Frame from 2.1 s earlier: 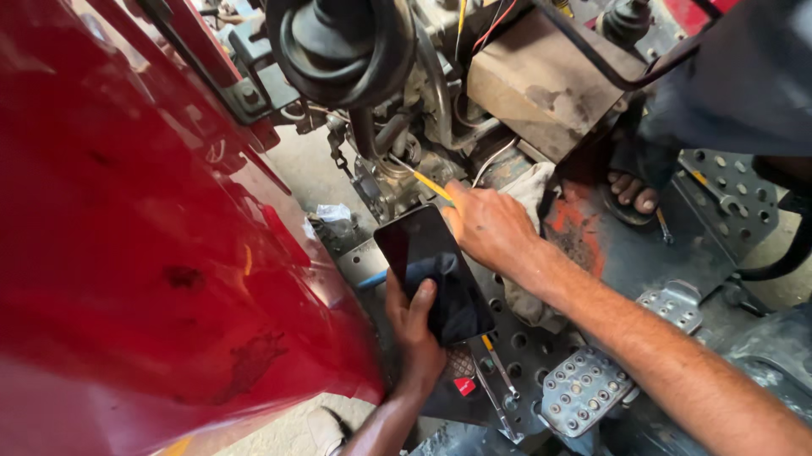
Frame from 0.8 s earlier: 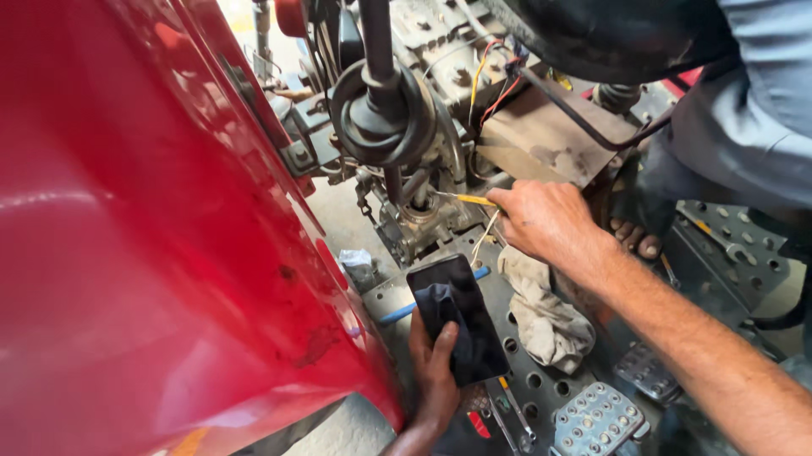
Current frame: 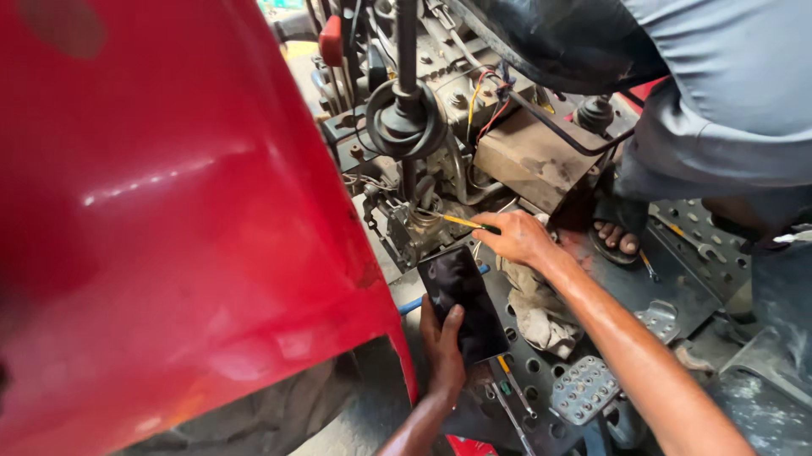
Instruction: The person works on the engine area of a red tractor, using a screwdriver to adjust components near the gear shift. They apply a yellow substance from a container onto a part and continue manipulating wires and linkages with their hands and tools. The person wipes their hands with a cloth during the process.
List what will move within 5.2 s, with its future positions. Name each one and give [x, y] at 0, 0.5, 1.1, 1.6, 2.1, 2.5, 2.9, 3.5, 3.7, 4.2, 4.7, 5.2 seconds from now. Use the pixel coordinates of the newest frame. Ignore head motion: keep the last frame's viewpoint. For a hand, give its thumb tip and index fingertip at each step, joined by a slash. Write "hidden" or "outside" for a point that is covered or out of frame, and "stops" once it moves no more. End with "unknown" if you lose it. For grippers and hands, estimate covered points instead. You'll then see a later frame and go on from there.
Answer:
black smartphone: [462, 305] [426, 423] hidden hidden hidden hidden hidden hidden hidden hidden hidden hidden
green-handled screwdriver with yellow shaft: [467, 223] [553, 253] [516, 334] [510, 317] [541, 319] stops
gear shift lever with black knob: [406, 57] [406, 57] [406, 57] [406, 57] [406, 57] [419, 80] [395, 106] [440, 73] [383, 106] outside outside [430, 3]
left hand: [455, 307]/[430, 288] [444, 395]/[437, 322] unknown
right hand: [478, 236]/[476, 221] [551, 263]/[565, 249] [512, 336]/[521, 323] [503, 340]/[512, 320] [452, 212]/[478, 159] [390, 91]/[412, 44] [409, 106]/[400, 114] [445, 59]/[424, 64] [401, 91]/[395, 98] outside outside outside

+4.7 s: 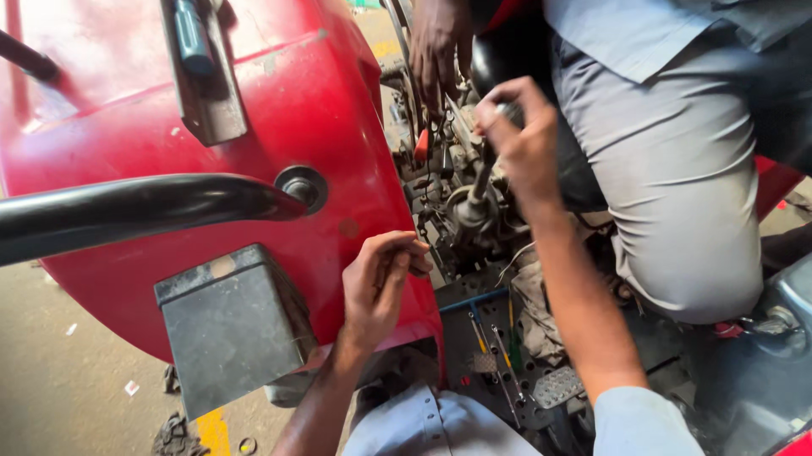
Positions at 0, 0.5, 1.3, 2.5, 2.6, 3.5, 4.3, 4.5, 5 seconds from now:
gear shift lever with black knob: [487, 165] [500, 197] [500, 148] [488, 253] [487, 258] [481, 169] [507, 206] [496, 209] [482, 184]
left hand: [406, 256]/[410, 236] [413, 255]/[422, 240] [416, 271]/[428, 260] [423, 268]/[437, 256] [423, 274]/[437, 260] stops
right hand: [474, 107]/[475, 104] [474, 196]/[479, 185] [501, 87]/[510, 78] [516, 194]/[468, 193] [517, 194]/[468, 190] [510, 78]/[479, 93] [510, 160]/[502, 173] [488, 136]/[489, 135] [460, 141]/[474, 133]

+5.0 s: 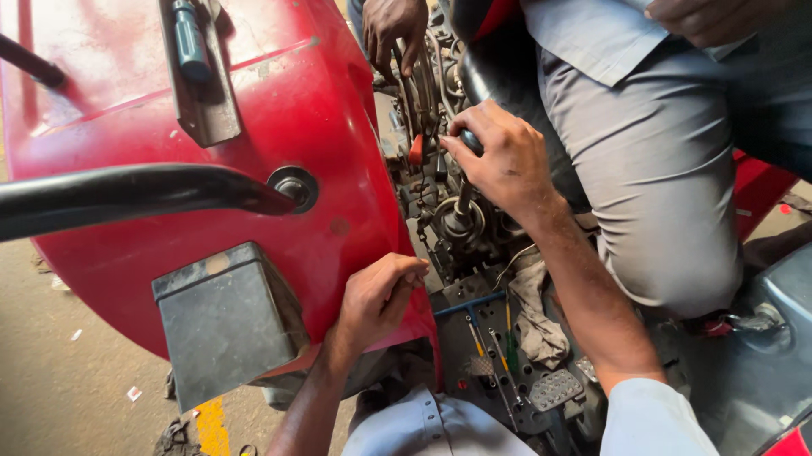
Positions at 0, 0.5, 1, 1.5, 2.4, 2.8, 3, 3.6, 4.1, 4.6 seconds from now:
gear shift lever with black knob: [467, 187] [525, 193] [518, 193] [482, 169] [443, 167] [467, 194] [460, 192] [459, 168] [450, 173] [457, 197]
left hand: [410, 278]/[421, 266] [413, 277]/[426, 264] [416, 280]/[429, 267] [416, 279]/[429, 268] [418, 267]/[426, 258] [423, 270]/[428, 262] [426, 271]/[429, 267] [421, 254]/[426, 252] [415, 249]/[420, 249] [424, 270]/[431, 260]
right hand: [449, 143]/[462, 136] [530, 153]/[537, 146] [539, 199]/[583, 154] [460, 127]/[475, 92] [445, 94]/[437, 84] [460, 128]/[453, 130] [453, 129]/[447, 131] [454, 99]/[446, 117] [444, 87]/[436, 115] [433, 170]/[441, 169]

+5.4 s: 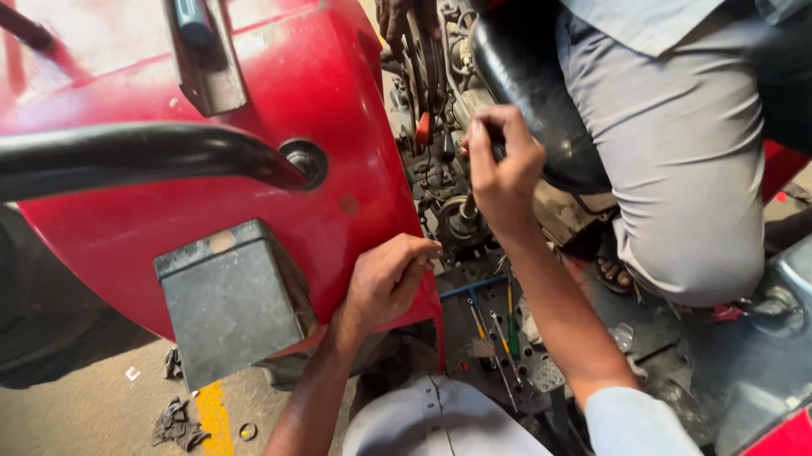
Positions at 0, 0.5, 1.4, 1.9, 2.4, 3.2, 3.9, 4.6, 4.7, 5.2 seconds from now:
gear shift lever with black knob: [476, 190] [504, 120] [437, 163] hidden hidden hidden hidden [501, 336] [501, 336] hidden
dirty beige cloth: [530, 323] [530, 323] [530, 323] [539, 240] [550, 333] outside outside outside stops
left hand: [424, 255]/[434, 246] [419, 260]/[431, 247] [424, 254]/[432, 242] [402, 329]/[412, 306] [450, 346]/[471, 337] outside outside outside outside outside
right hand: [472, 118]/[467, 114] [514, 56]/[510, 58] [460, 113]/[463, 96] [528, 254]/[531, 242] [559, 355]/[564, 345] outside outside outside outside outside

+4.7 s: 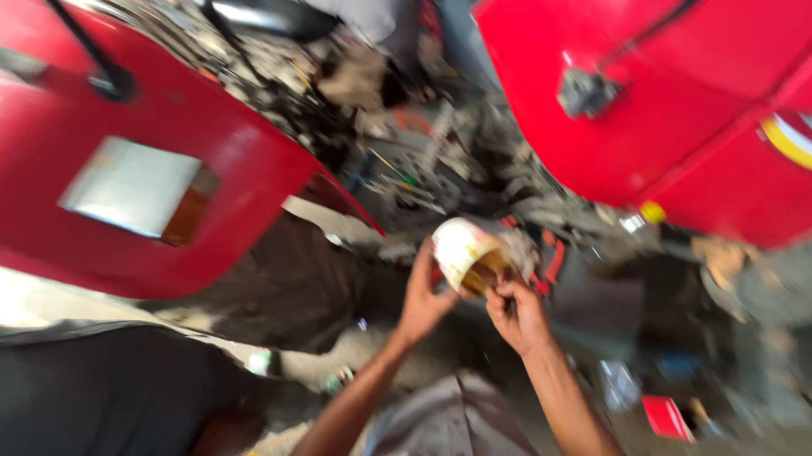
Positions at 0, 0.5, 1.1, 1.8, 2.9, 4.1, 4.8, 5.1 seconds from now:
gear shift lever with black knob: [236, 48] hidden hidden hidden hidden outside outside outside
white tub of yellow grease: [471, 257] [564, 271] [611, 278] stops
small metal pin: [492, 280] [613, 281] [615, 280] [385, 172] [343, 148] hidden hidden hidden
left hand: [467, 288]/[433, 236] [542, 268]/[539, 263] [555, 264]/[541, 264] [246, 74]/[234, 52] [207, 41]/[207, 27] outside stops
right hand: [503, 287]/[504, 282] [635, 306]/[641, 302] [631, 297]/[633, 291] [408, 178]/[400, 170] [348, 133]/[342, 133] [338, 149]/[331, 153] [316, 176]/[319, 174] [314, 174]/[313, 172]

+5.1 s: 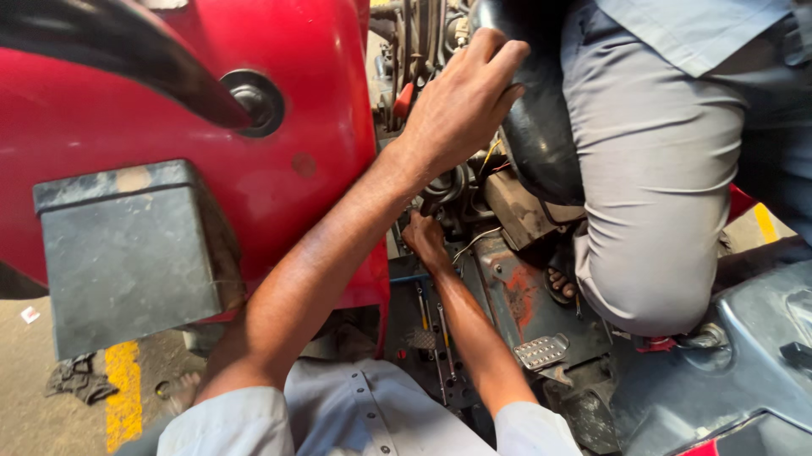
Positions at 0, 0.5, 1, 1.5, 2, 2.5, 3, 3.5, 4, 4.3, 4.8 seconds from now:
green-handled screwdriver with yellow shaft: hidden hidden hidden hidden hidden hidden hidden outside [409, 433] [423, 385] [462, 243]
gear shift lever with black knob: [464, 114] [465, 120] [464, 117] [465, 122] [466, 124] hidden hidden hidden [456, 133] stops
left hand: [519, 92]/[521, 50] [517, 105]/[513, 76] [514, 98]/[511, 65] [512, 101]/[510, 70] [511, 105]/[511, 70] [504, 148]/[516, 86] outside outside outside [414, 397]/[429, 396] [434, 335]/[443, 320]
right hand: [411, 225]/[413, 220] [406, 209]/[414, 203] [435, 242]/[429, 234] [447, 244]/[436, 239] [421, 246]/[418, 234] [472, 289]/[474, 283] outside outside outside outside/[401, 442] [462, 252]/[473, 241]

